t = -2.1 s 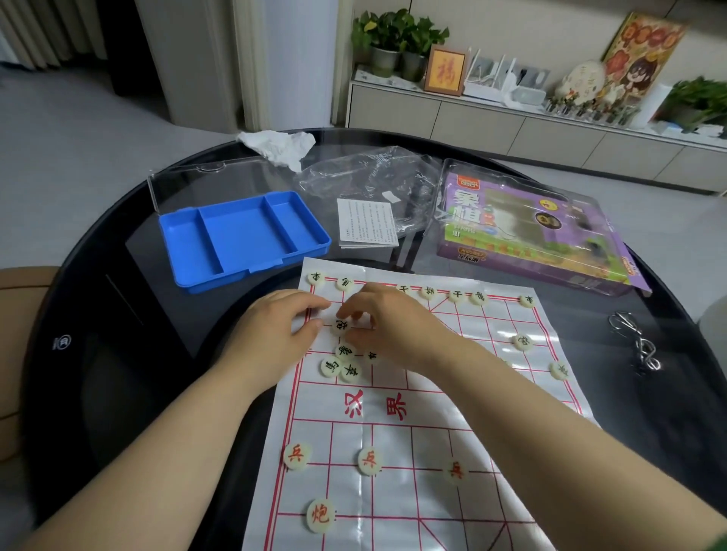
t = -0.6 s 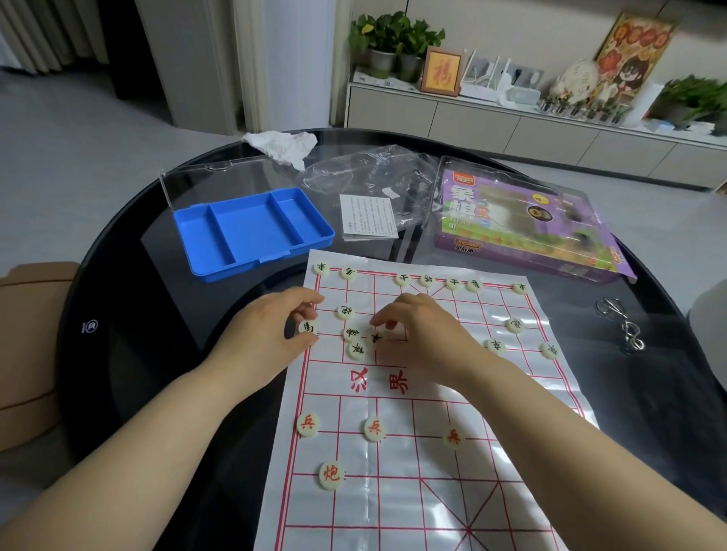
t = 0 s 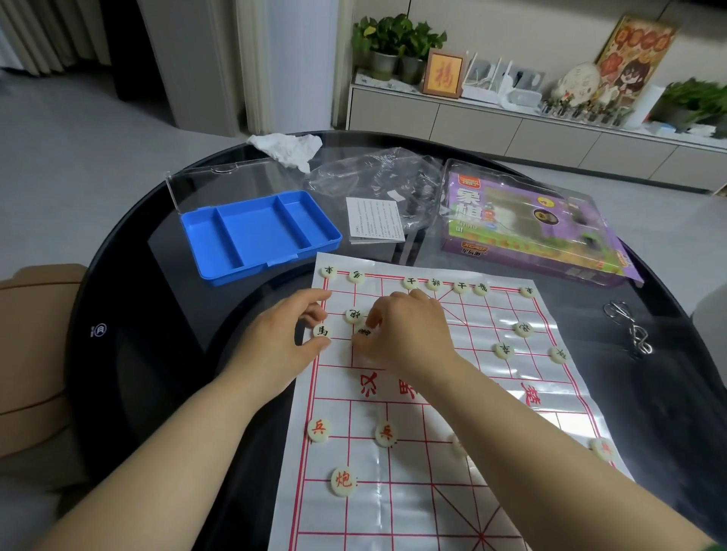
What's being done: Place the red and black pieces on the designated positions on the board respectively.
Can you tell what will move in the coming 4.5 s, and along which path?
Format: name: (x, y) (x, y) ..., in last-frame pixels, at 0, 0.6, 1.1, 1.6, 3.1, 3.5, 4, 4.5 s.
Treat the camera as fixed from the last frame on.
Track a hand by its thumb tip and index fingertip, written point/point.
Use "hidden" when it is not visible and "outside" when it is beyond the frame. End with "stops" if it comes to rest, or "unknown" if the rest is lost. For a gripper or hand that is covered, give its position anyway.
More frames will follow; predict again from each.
black horse chess piece: (321, 332) (322, 331) (322, 328) (322, 329) (326, 334) (432, 306) (511, 301) (517, 288)
black elephant chess piece: (362, 331) (381, 303) (384, 276) stops
left hand: (329, 330)/(330, 283) (330, 329)/(332, 281) (329, 326)/(333, 283) (331, 327)/(335, 282) (284, 299)/(304, 277) (316, 319)/(322, 292) (336, 301)/(340, 282) (340, 300)/(342, 279)
right hand: (353, 319)/(365, 312) (380, 297)/(384, 274) (382, 271)/(378, 262) (374, 277)/(377, 263) (307, 328)/(325, 309) (427, 304)/(417, 291) (499, 315)/(492, 286) (515, 287)/(510, 274)

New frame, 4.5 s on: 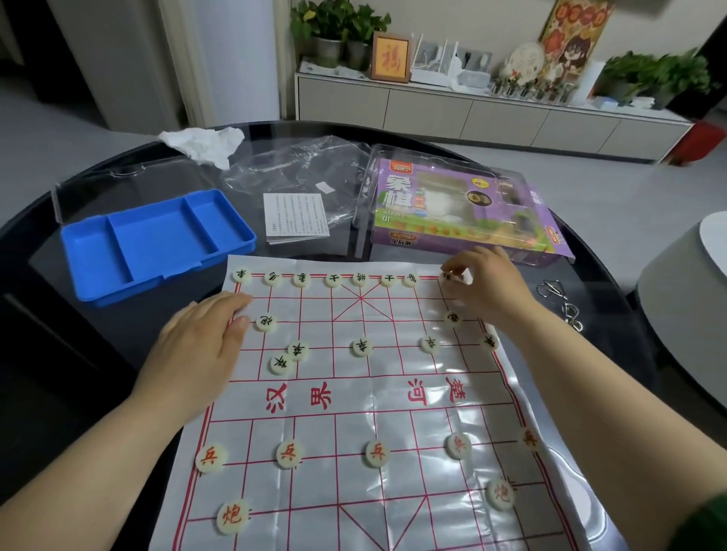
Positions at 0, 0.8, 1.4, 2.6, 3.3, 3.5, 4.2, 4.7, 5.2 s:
black soldier chess piece: (281, 364) (281, 364) (281, 364) (223, 349) (221, 343) stops
left hand: (245, 309)/(252, 285) (243, 312)/(249, 290) (265, 325)/(274, 296) (230, 343)/(242, 313) (240, 360)/(235, 296) (234, 357)/(230, 294) (229, 359)/(219, 305) stops
right hand: (444, 275)/(440, 262) (433, 278)/(430, 258) (298, 341)/(285, 319) (288, 342)/(281, 317) (303, 346)/(296, 316) (319, 338)/(312, 310) (349, 332)/(340, 302) (413, 316)/(404, 292) (451, 314)/(435, 291)

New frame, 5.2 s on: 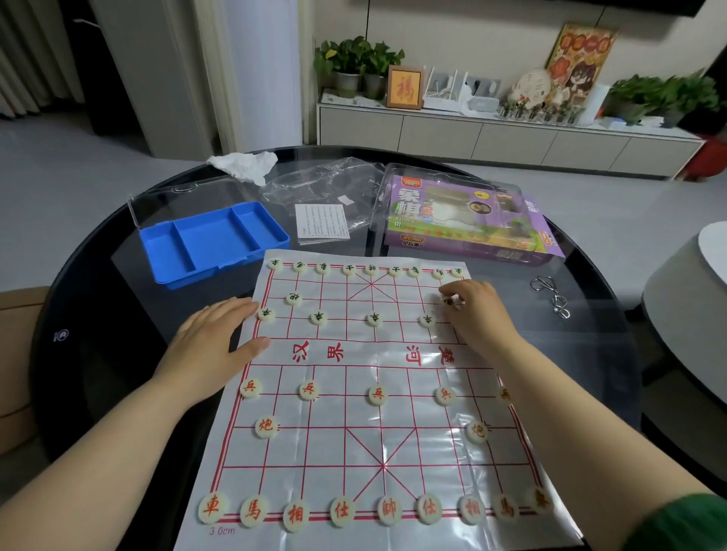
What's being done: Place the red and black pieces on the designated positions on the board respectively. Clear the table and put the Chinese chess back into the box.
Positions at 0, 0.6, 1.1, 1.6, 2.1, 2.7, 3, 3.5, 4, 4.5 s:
left hand: (272, 331)/(260, 288) (274, 333)/(255, 283) (274, 333)/(259, 282) (256, 317)/(245, 280) (249, 371)/(243, 329) (256, 370)/(258, 336) (259, 374)/(263, 341) (179, 300)/(183, 289) (167, 237)/(145, 222) (137, 262)/(128, 230)
right hand: (452, 301)/(439, 284) (466, 300)/(464, 280) (478, 319)/(467, 301) (481, 317)/(479, 298) (374, 379)/(359, 365) (253, 415)/(249, 376) (258, 414)/(254, 384) (344, 331)/(338, 318) (324, 227)/(345, 218) (330, 212)/(334, 200)

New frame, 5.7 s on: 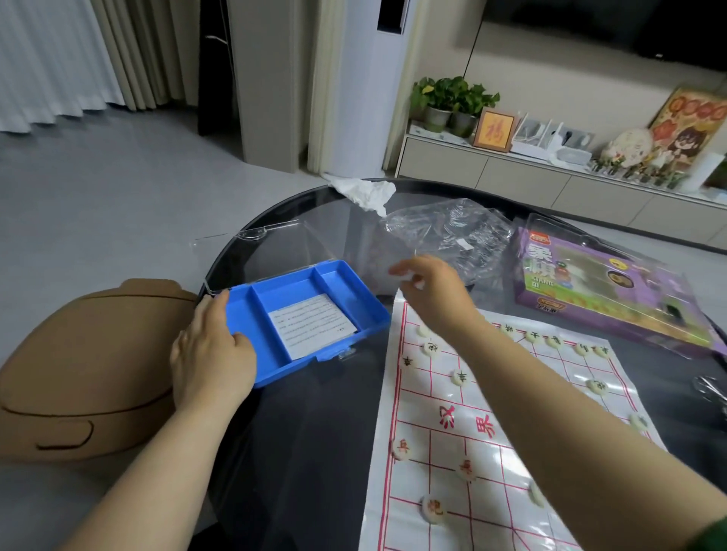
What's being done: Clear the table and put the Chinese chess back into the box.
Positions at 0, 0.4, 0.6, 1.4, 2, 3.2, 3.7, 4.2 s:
blue plastic case with clear lid: (298, 318) (300, 320) (302, 319) (303, 319) (304, 318) (314, 322) stops
metal wire puzzle: (709, 389) (709, 389) (709, 389) (709, 389) (709, 389) (709, 389) (682, 385) (677, 392)
black chariot chess piece: (424, 331) (424, 331) (422, 325) (406, 308) stops
black cannon chess piece: (431, 348) (426, 343) (415, 348) (415, 348) (417, 347) (426, 346) stops
left hand: (226, 330)/(217, 284) (226, 332)/(222, 285) (229, 332)/(226, 287) (230, 331)/(226, 285) (231, 329)/(225, 286) (370, 380)/(382, 364) (383, 388)/(364, 358) (369, 372)/(352, 352)
right hand: (405, 279)/(384, 268) (422, 328)/(409, 316) (418, 325)/(408, 311) (405, 308)/(400, 295) (415, 344)/(399, 329) (708, 417)/outside (711, 399)/(706, 395) (712, 400)/(706, 402)

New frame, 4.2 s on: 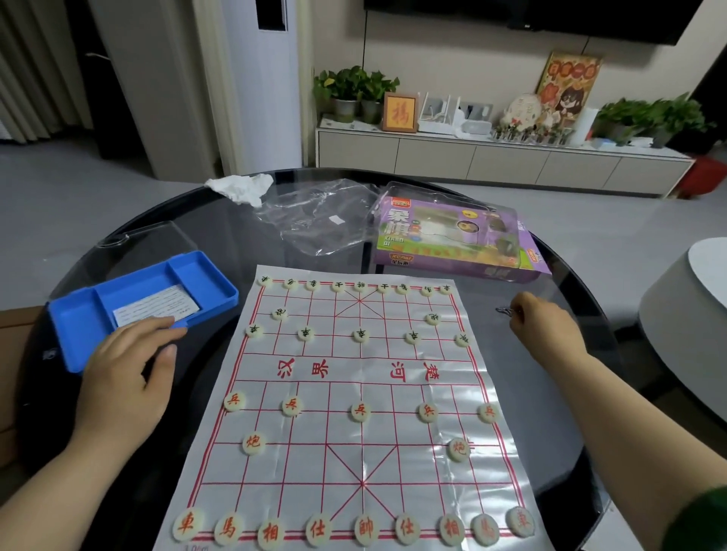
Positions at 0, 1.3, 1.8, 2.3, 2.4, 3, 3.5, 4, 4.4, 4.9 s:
metal wire puzzle: (505, 310) (76, 319) hidden hidden hidden hidden hidden hidden (19, 331) (19, 331)
metal wire puzzle: (519, 322) (519, 322) (499, 330) (481, 337) (478, 338) (490, 339) (488, 338) (330, 262) (28, 290) outside
left hand: (177, 339)/(184, 329) (74, 345)/(54, 296) (133, 333)/(127, 317) (142, 347)/(154, 328) (146, 345)/(154, 330) (142, 345)/(152, 323) (144, 342)/(152, 322) (112, 332)/(120, 314) (40, 335)/(48, 306) (45, 329)/(42, 301)
right hand: (519, 309)/(520, 312) (108, 308)/(103, 317) (330, 279)/(321, 269) (491, 341)/(478, 322) (489, 338)/(476, 324) (506, 340)/(507, 334) (506, 346)/(509, 346) (366, 273)/(366, 265) (134, 286)/(131, 288) (104, 301)/(101, 302)

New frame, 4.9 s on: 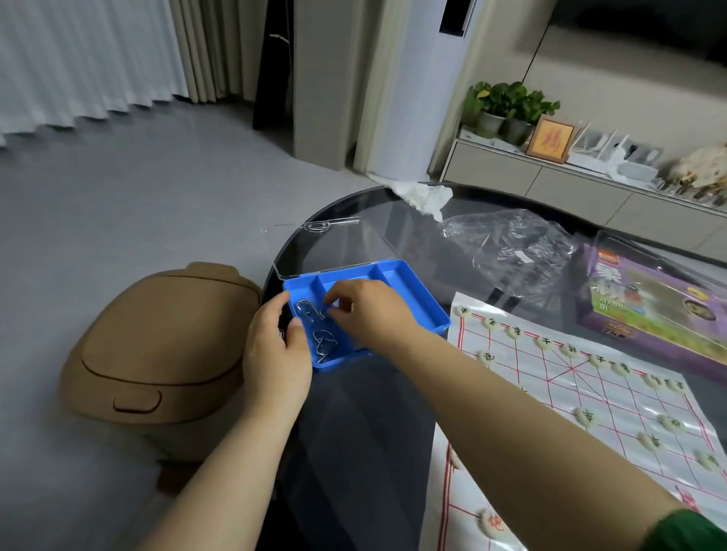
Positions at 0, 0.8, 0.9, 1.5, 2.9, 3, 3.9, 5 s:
blue plastic case with clear lid: (363, 309) (355, 304) (356, 305) (360, 314) (359, 306) (358, 307) (304, 334) (551, 345)
metal wire puzzle: (309, 311) (329, 297) stops
left hand: (289, 314)/(285, 284) (285, 231)/(256, 207) (285, 230)/(259, 200) (291, 306)/(324, 303) (368, 314)/(342, 305) (365, 294)/(349, 274) (299, 322)/(280, 325) (550, 317)/(509, 302)
right hand: (335, 298)/(324, 296) (440, 308)/(417, 284) (440, 309)/(417, 283) (480, 285)/(455, 259) (381, 335)/(384, 303) (381, 336)/(384, 303) (366, 327)/(356, 334) (645, 338)/(615, 341)

